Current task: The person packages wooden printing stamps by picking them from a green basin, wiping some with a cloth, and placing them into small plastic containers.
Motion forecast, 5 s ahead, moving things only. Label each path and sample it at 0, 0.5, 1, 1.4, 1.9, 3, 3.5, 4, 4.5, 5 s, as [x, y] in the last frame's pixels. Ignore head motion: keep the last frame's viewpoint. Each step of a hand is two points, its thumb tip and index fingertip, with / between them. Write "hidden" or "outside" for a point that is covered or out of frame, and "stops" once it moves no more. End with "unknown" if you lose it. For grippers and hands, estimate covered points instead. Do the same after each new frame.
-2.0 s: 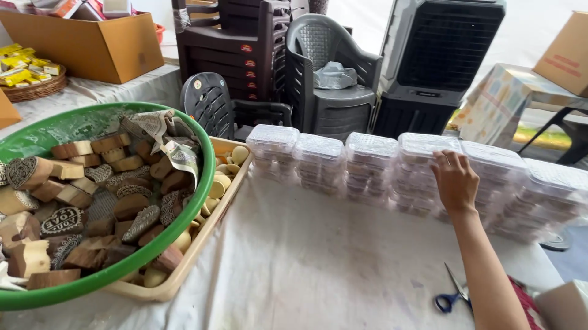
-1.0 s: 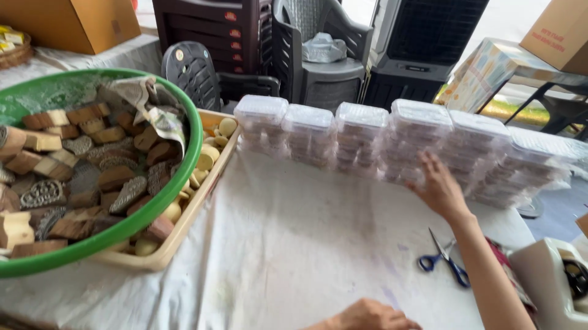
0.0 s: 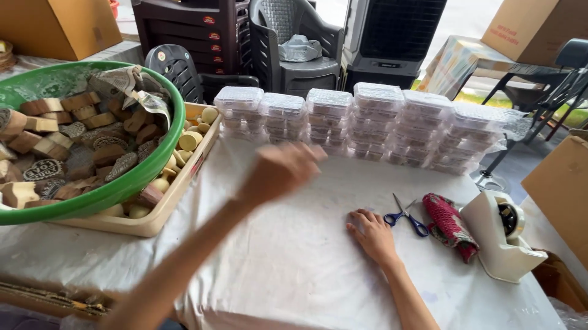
wrapped clear plastic container: [379, 95] [379, 95] [379, 95] [379, 95] [379, 95] [379, 95] [373, 97] [373, 132] [361, 157] [360, 156]
left hand: [311, 162]/[309, 157] [127, 170]/[106, 148] [102, 161]/[93, 152] [133, 167]/[109, 159] [135, 162]/[107, 155] [361, 230]/[350, 231] stops
right hand: [348, 226]/[353, 213] [346, 226]/[351, 213] [345, 227]/[351, 214] [345, 228]/[350, 215] [345, 229]/[350, 215] [387, 124]/[390, 118] [367, 105]/[368, 93] [373, 142]/[374, 139] [362, 168]/[364, 163] [409, 111]/[410, 98]

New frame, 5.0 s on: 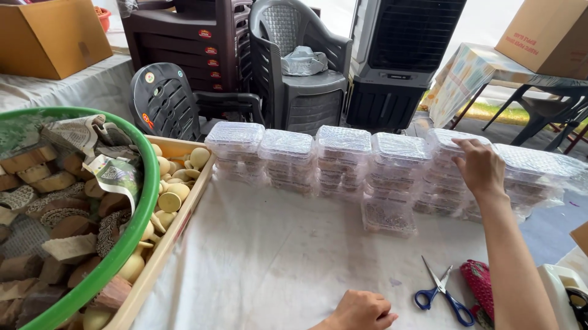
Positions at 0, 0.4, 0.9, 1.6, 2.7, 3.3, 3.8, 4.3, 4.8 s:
wrapped clear plastic container: [458, 145] [470, 142] [443, 218] [446, 222] stops
wrapped clear plastic container: [531, 163] [531, 163] [531, 163] [531, 163] [552, 188] [520, 236] [513, 232] stops
wrapped clear plastic container: [344, 142] [344, 142] [344, 142] [344, 142] [344, 142] [344, 142] [344, 142] [347, 137] [344, 169]
right hand: [453, 158]/[454, 142] [465, 159]/[473, 157] [445, 235]/[444, 228] [451, 242]/[441, 231] [515, 206]/[532, 193] [494, 244]/[503, 233] [477, 221]/[476, 212] [353, 153]/[352, 139] [359, 187]/[354, 181]

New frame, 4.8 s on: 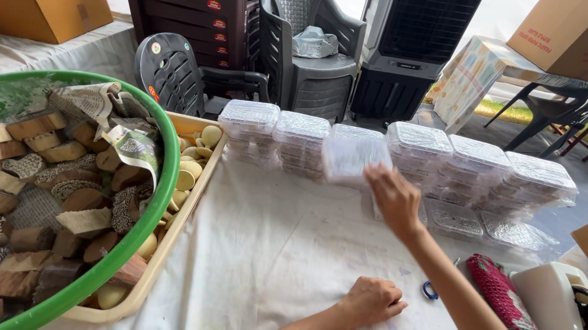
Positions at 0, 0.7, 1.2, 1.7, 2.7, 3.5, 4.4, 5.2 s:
wrapped clear plastic container: [356, 158] [345, 190] [345, 195] stops
wrapped clear plastic container: [420, 140] [420, 140] [420, 137] [389, 194] [289, 186] [299, 191] [299, 191] hidden
wrapped clear plastic container: [301, 128] [301, 128] [301, 128] [301, 128] [301, 128] [300, 131] [299, 158] [299, 174]
left hand: [404, 305]/[389, 304] [404, 302]/[392, 297] [406, 302]/[388, 303] [382, 251]/[365, 231] [264, 180]/[261, 181] [296, 140]/[309, 131] [289, 173]/[310, 157] [298, 196]/[318, 154]
right hand: [371, 177]/[367, 170] [356, 206]/[354, 201] [416, 154]/[419, 137] [391, 218]/[393, 201] [367, 259]/[369, 240] stops

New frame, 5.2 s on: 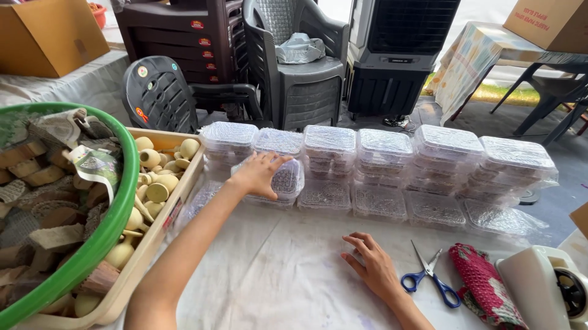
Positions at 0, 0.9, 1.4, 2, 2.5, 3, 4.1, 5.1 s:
wrapped clear plastic container: [197, 204] [197, 204] [217, 221] [340, 245] [358, 228] [336, 192] stops
left hand: [275, 198]/[291, 156] [239, 193]/[219, 180] [230, 232]/[213, 190] [323, 222]/[338, 232] [356, 253]/[361, 207] [325, 211]/[344, 176] [307, 199]/[275, 177] [371, 265]/[366, 238]
right hand: [343, 256]/[344, 238] [344, 256]/[345, 239] [344, 256]/[345, 239] [365, 240]/[361, 227] [375, 231]/[377, 227] [387, 227]/[378, 222] [360, 242]/[365, 229] [458, 160]/[460, 148]

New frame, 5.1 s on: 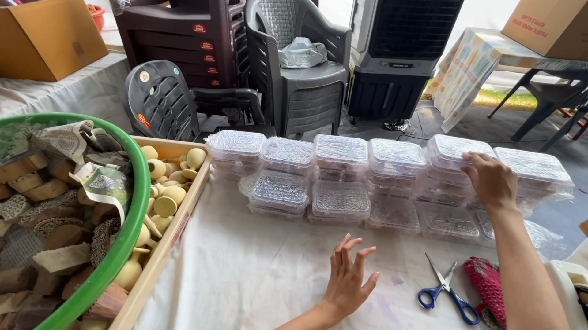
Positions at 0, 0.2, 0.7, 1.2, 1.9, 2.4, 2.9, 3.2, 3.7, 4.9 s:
wrapped clear plastic container: [459, 151] [463, 151] [448, 216] [451, 213] [464, 219] stops
wrapped clear plastic container: [397, 155] [397, 155] [397, 155] [397, 155] [392, 156] [397, 174] [414, 197] [402, 207] stops
left hand: [377, 276]/[372, 249] [375, 276]/[370, 249] [373, 273]/[367, 246] [371, 271]/[364, 244] [371, 270]/[364, 245] [365, 264]/[356, 232] [354, 248]/[348, 220] [332, 227]/[350, 207] [327, 216]/[343, 206] [346, 219]/[336, 207]
right hand: [462, 168]/[464, 157] [468, 169]/[473, 162] [457, 234]/[456, 225] [454, 231]/[455, 223] [395, 166]/[395, 156] [411, 189]/[409, 181] [424, 214]/[422, 207] [412, 221]/[413, 215] [402, 223]/[401, 218] [401, 227]/[413, 209]

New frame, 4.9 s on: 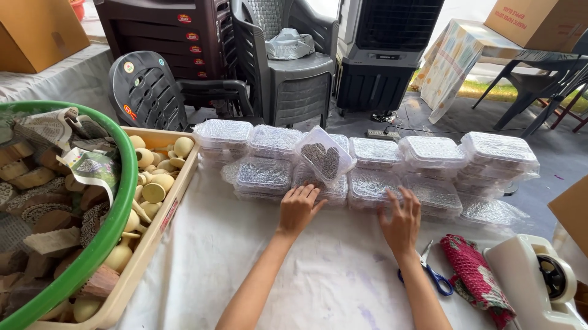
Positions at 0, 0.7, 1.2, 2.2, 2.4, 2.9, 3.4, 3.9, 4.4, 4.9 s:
wrapped clear plastic container: [324, 156] [321, 155] [347, 180] [466, 178] [497, 192] [480, 200] [491, 206] stops
wrapped clear plastic container: [432, 151] [432, 151] [432, 151] [432, 151] [432, 151] [432, 151] [424, 150] [394, 162] [344, 211] [235, 170]
left hand: [326, 199]/[316, 189] [320, 159]/[288, 154] [340, 190]/[332, 187] [362, 226]/[357, 216] [363, 227]/[358, 217] [363, 227]/[358, 217] [363, 226]/[359, 216] [355, 212]/[358, 210] [333, 192]/[335, 209] [224, 172]/[226, 173]
right hand: [378, 206]/[389, 189] [408, 195]/[416, 186] [347, 209]/[347, 187] [469, 192]/[475, 197] [502, 207]/[504, 210] [492, 218]/[489, 212] [431, 173]/[431, 150] [400, 186]/[408, 171] [352, 218]/[348, 205] [342, 223]/[352, 205]

